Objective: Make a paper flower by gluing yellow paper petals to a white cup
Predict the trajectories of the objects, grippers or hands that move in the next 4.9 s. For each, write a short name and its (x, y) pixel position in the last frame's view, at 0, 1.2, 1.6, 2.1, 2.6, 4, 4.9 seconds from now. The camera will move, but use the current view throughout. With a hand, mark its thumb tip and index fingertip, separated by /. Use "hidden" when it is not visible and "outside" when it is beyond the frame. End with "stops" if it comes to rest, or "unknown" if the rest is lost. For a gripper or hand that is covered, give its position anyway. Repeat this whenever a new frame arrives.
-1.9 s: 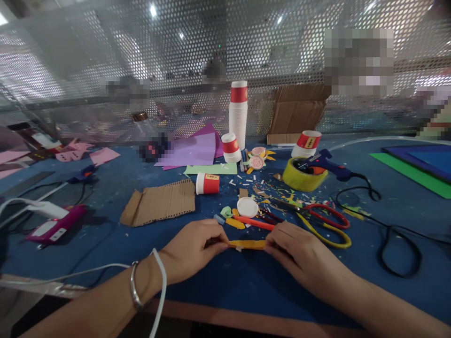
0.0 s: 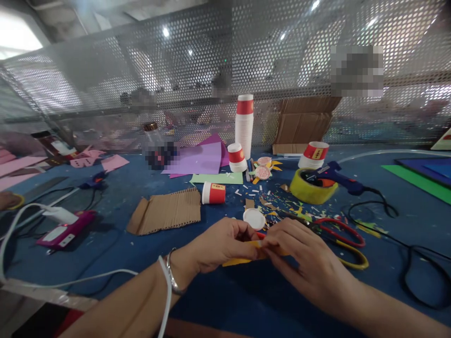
yellow paper strip: (256, 251) (276, 268) (266, 255) (262, 257) (271, 255) (258, 269) (253, 266)
left hand: (267, 262)/(261, 249) (279, 283)/(266, 276) (268, 259)/(257, 260) (268, 271)/(261, 272) (268, 265)/(260, 266) (246, 272)/(247, 284) (231, 264)/(222, 271)
right hand: (271, 247)/(265, 253) (277, 240)/(283, 256) (278, 238)/(278, 248) (273, 253)/(273, 264) (290, 228)/(294, 241) (274, 267)/(269, 278) (273, 263)/(274, 272)

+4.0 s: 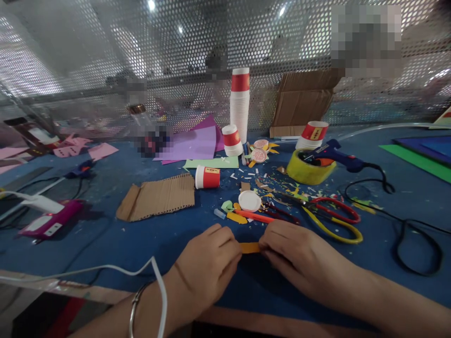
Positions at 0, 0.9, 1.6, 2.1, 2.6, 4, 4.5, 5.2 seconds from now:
yellow paper strip: (251, 248) (246, 245) (248, 246) (256, 246) hidden (259, 246) stops
left hand: (239, 252)/(240, 263) (224, 245)/(215, 252) (219, 243)/(218, 245) (239, 263)/(247, 262) (255, 252)/(263, 253) (276, 245)/(273, 245) (280, 245)/(274, 241) (277, 243)/(272, 240)
right hand: (267, 245)/(262, 256) (266, 242)/(267, 251) (267, 244)/(268, 250) (273, 245)/(270, 251) (287, 244)/(288, 255) (300, 238)/(300, 252) (305, 239)/(312, 255) (304, 236)/(311, 252)

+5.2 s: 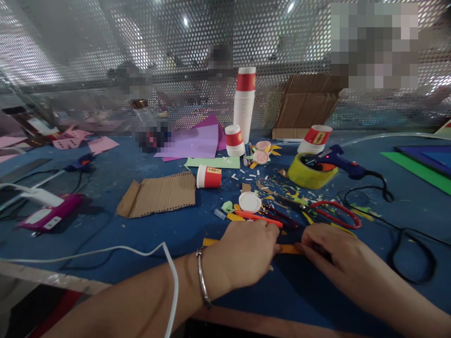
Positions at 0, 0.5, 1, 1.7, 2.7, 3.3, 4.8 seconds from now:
yellow paper strip: (259, 247) (259, 247) (258, 248) (257, 248) (265, 241) (252, 265) (260, 241)
left hand: (276, 246)/(271, 242) (280, 247)/(276, 241) (270, 252)/(296, 246) (270, 253)/(297, 246) (280, 248)/(279, 230) (302, 233)/(296, 230) (288, 236)/(293, 237)
right hand: (303, 240)/(310, 255) (303, 241)/(309, 255) (301, 242)/(309, 254) (304, 246)/(310, 257) (317, 243)/(313, 249) (295, 210)/(298, 209) (293, 188)/(298, 200)

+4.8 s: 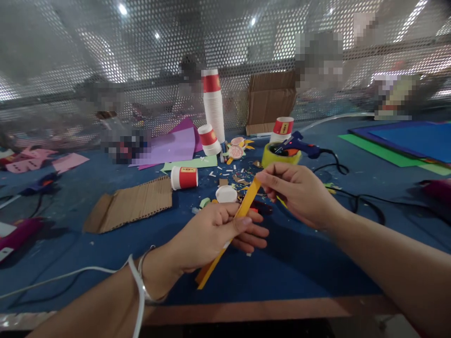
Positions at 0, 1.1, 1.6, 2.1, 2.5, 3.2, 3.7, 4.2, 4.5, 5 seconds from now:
yellow paper strip: (231, 231) (237, 226) (234, 216) (235, 230) (237, 224) (238, 215) (240, 217) (241, 216) (239, 209) (238, 205)
left hand: (256, 220)/(262, 221) (259, 212)/(263, 221) (251, 208)/(246, 225) (256, 213)/(255, 224) (258, 216)/(257, 217) (250, 213)/(249, 225) (255, 215)/(257, 219) (257, 217)/(256, 219) (248, 211)/(248, 213) (245, 208)/(243, 219)
right hand: (254, 174)/(263, 186) (247, 185)/(261, 199) (241, 195)/(254, 206) (242, 194)/(256, 206) (244, 188)/(258, 201) (242, 191)/(254, 204) (239, 193)/(252, 208) (241, 192)/(255, 206) (244, 187)/(251, 201) (240, 197)/(250, 206)

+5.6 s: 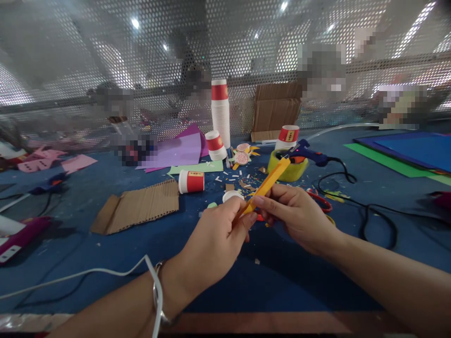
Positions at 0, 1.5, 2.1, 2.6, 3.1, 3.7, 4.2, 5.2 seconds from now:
yellow paper strip: (248, 209) (252, 210) (252, 213) (254, 211) (256, 214) (258, 203) (259, 208) (264, 208)
left hand: (256, 213)/(250, 224) (261, 212)/(260, 227) (262, 218)/(259, 231) (261, 216)/(262, 226) (263, 222)/(264, 230) (258, 229)/(260, 217) (267, 220)/(266, 228) (280, 265)/(287, 247)
right hand: (251, 200)/(259, 210) (252, 209)/(253, 210) (252, 215)/(258, 215) (252, 214)/(260, 213) (253, 214)/(262, 216) (261, 191)/(272, 199) (254, 201)/(266, 211) (257, 198)/(273, 211)

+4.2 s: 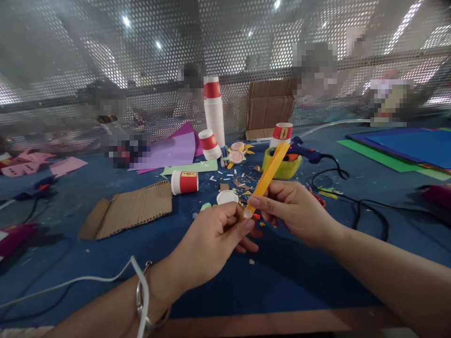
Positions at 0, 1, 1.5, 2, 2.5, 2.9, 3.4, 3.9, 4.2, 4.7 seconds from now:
yellow paper strip: (252, 208) (256, 209) (250, 210) (249, 217) (251, 230) (249, 247) (258, 246) (244, 213) (204, 176) (184, 162)
left hand: (260, 221)/(259, 229) (272, 266)/(280, 247) (259, 217)/(263, 230) (261, 225)/(259, 243) (266, 226)/(267, 243) (272, 239)/(263, 258) (273, 243)/(274, 264) (255, 215)/(249, 225) (216, 178)/(214, 177) (213, 176)/(217, 173)
right hand: (245, 202)/(258, 211) (248, 199)/(265, 211) (244, 209)/(256, 218) (244, 209)/(260, 227) (251, 195)/(266, 216) (254, 189)/(269, 210) (266, 172)/(274, 188) (247, 203)/(255, 214) (257, 209)/(254, 213) (256, 208)/(261, 215)

